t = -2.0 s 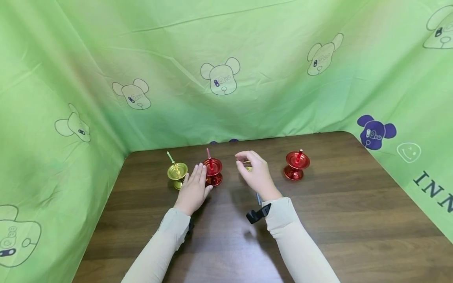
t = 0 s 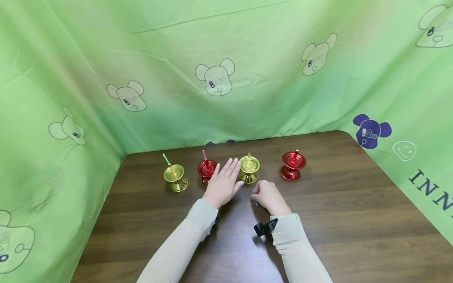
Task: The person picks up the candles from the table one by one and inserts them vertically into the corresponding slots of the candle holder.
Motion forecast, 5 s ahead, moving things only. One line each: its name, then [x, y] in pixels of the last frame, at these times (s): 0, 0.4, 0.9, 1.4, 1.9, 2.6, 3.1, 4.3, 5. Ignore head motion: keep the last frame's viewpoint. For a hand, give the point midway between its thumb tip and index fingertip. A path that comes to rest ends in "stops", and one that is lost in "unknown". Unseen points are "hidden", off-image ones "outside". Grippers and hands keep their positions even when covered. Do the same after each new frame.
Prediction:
thin blue candle: [255, 197] [255, 197] [254, 193] [253, 193] [252, 191] [259, 187] [260, 178] [258, 162] [255, 151]
right hand: [267, 197] [267, 196] [268, 195] [267, 197] [265, 193] [268, 181] [270, 174] [271, 157] [267, 146]

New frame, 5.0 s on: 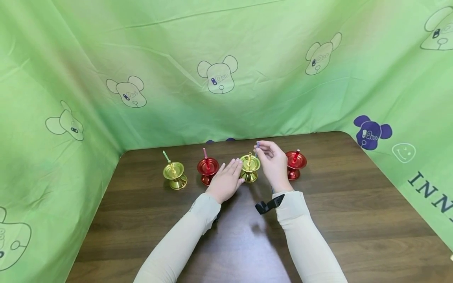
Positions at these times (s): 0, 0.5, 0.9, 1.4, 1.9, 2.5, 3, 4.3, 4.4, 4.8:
thin blue candle: [257, 150] [252, 149] [251, 148] [250, 150] stops
right hand: [269, 145] [264, 142] [263, 142] [262, 144] [262, 145] [262, 147] [262, 149] [277, 158] [278, 159] [282, 169]

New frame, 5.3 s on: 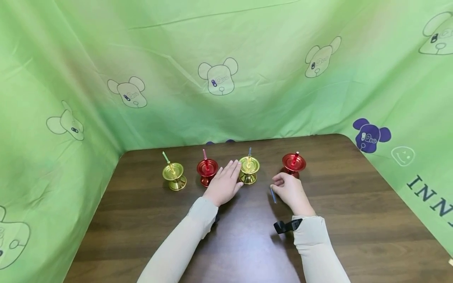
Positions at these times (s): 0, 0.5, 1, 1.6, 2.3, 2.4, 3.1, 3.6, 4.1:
thin blue candle: [273, 195] [273, 195] [274, 195] [275, 193] [295, 183] [298, 182] [307, 171] [307, 168] [307, 162]
left hand: [254, 174] [260, 176] [275, 175] [284, 172] [293, 173] [295, 174] [301, 177] unknown
right hand: [285, 184] [284, 192] [286, 194] [290, 195] [308, 183] [311, 181] [320, 169] [319, 165] [321, 159]

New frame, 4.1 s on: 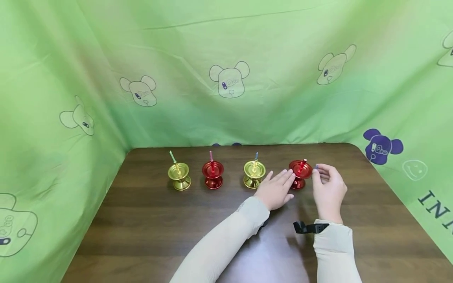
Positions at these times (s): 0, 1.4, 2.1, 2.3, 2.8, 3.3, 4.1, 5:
thin blue candle: [314, 170] [309, 155] [308, 156] [307, 157] [307, 157] [306, 156] [309, 155] [310, 153]
right hand: [329, 167] [324, 148] [320, 151] [321, 153] [320, 153] [319, 152] [322, 152] [336, 159]

